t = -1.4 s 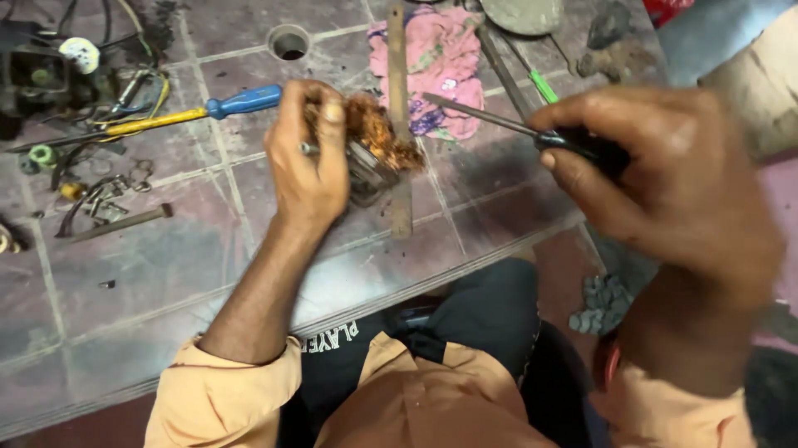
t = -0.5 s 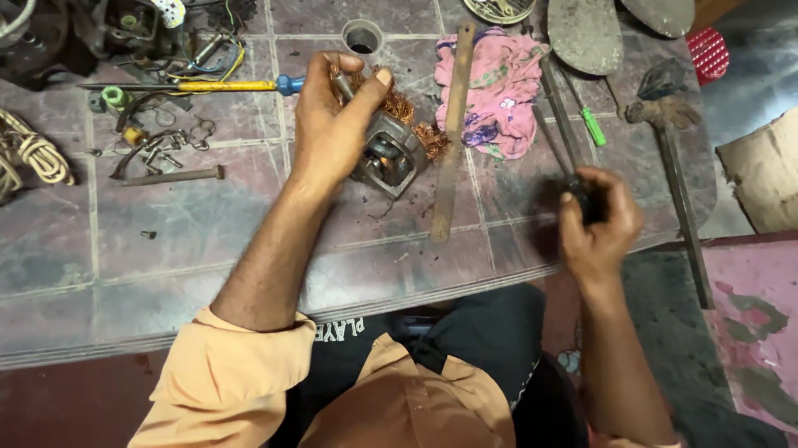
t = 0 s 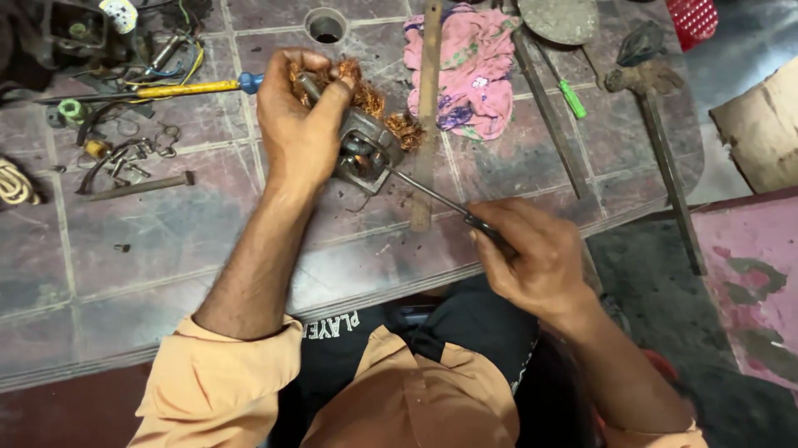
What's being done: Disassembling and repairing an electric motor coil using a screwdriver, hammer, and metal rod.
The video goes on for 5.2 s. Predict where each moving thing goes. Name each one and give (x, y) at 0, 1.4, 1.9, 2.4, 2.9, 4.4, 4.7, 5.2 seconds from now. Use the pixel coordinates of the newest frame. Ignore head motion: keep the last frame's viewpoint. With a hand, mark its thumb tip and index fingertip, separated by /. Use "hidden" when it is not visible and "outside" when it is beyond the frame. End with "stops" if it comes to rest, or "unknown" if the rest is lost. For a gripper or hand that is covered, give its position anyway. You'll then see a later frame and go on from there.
metal motor housing with copper windings: (363, 139) (395, 241) (389, 195) (362, 145) (328, 112) (335, 124) (341, 111) (349, 117)
black-handled screwdriver: (458, 209) hidden (483, 251) (418, 165) (445, 177) (429, 141) (445, 178) (443, 180)
left hand: (345, 81)/(321, 67) (427, 163)/(438, 154) (359, 89)/(371, 96) (357, 22)/(327, 29) (316, 54)/outside (333, 81)/(324, 67) (320, 60)/(306, 54) (331, 70)/(307, 53)
right hand: (478, 230)/(474, 206) (416, 277)/(420, 268) (480, 285)/(490, 262) (425, 188)/(408, 180) (459, 202)/(464, 162) (465, 140)/(438, 130) (469, 199)/(451, 167) (458, 198)/(453, 172)

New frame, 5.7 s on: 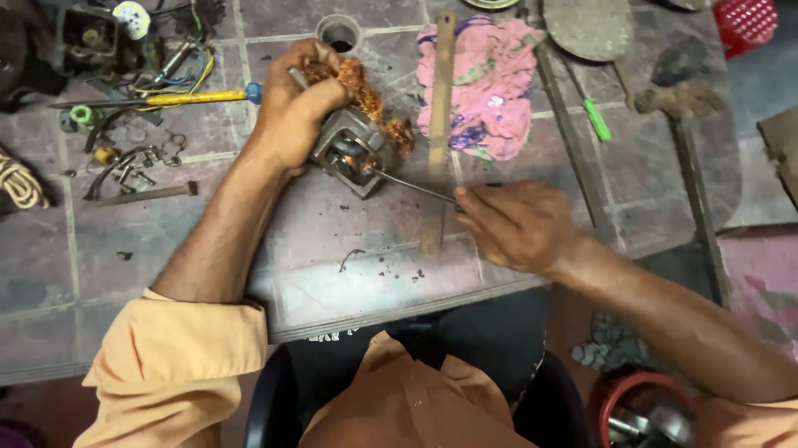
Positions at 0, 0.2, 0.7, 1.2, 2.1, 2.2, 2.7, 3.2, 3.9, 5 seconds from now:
metal motor housing with copper windings: (355, 139) (357, 147) (356, 140) (360, 138) (353, 137) (358, 141) (364, 147) (361, 147) (354, 152) (377, 157)
black-handled screwdriver: (449, 199) (449, 197) (454, 164) (451, 180) (475, 205) (497, 196) (478, 216) (454, 207) (445, 182) (465, 199)
left hand: (342, 88)/(335, 74) (350, 91)/(342, 77) (363, 89)/(356, 79) (373, 94)/(367, 63) (333, 83)/(319, 66) (338, 87)/(321, 68) (349, 96)/(333, 72) (342, 97)/(335, 74) (349, 110)/(356, 93) (363, 108)/(342, 91)
right hand: (460, 216)/(459, 192) (465, 210)/(462, 186) (464, 177)/(464, 154) (468, 194)/(454, 170) (478, 226)/(474, 198) (507, 222)/(502, 194) (497, 232)/(501, 206) (459, 232)/(462, 198) (455, 184)/(458, 156) (487, 218)/(483, 196)

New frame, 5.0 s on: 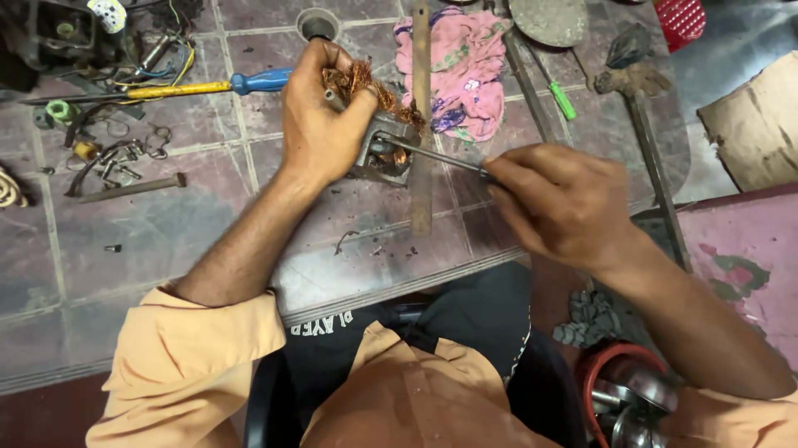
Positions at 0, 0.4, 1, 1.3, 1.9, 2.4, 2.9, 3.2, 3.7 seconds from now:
metal motor housing with copper windings: (380, 137) (380, 139) (375, 131) (375, 124) (391, 130) (382, 124) (370, 107) stops
black-handled screwdriver: (474, 168) (424, 148) (383, 95) (381, 77) (507, 124) (457, 115) (420, 85) (399, 83) (432, 97)
left hand: (365, 90)/(344, 73) (361, 89)/(340, 72) (357, 86)/(339, 54) (352, 86)/(338, 57) (379, 102)/(366, 67) (354, 82)/(338, 54) (336, 63)/(319, 48) (336, 60)/(318, 43) (342, 63)/(322, 36)
right hand: (494, 185)/(491, 164) (464, 180)/(471, 154) (449, 8)/(435, 47) (535, 43)/(496, 73) (749, 75)/(627, 89) (649, 139)/(553, 129) (592, 98)/(506, 109) (554, 82)/(478, 95) (662, 12)/(559, 53)

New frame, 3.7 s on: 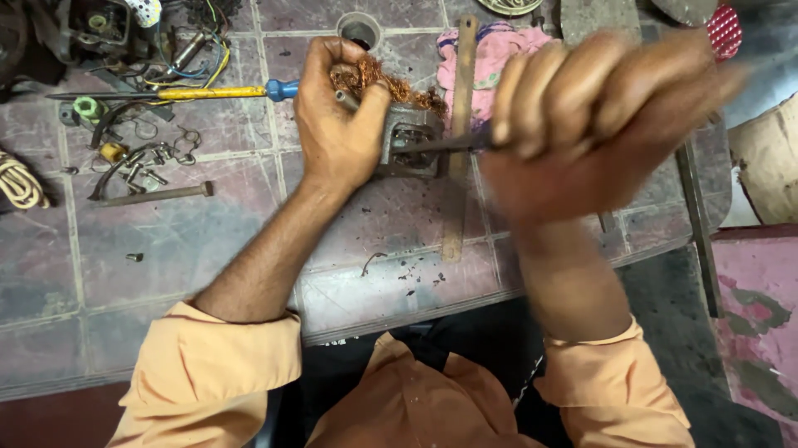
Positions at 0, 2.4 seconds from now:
metal motor housing with copper windings: (401, 129) (398, 147)
left hand: (372, 84)/(355, 53) (375, 102)/(351, 84)

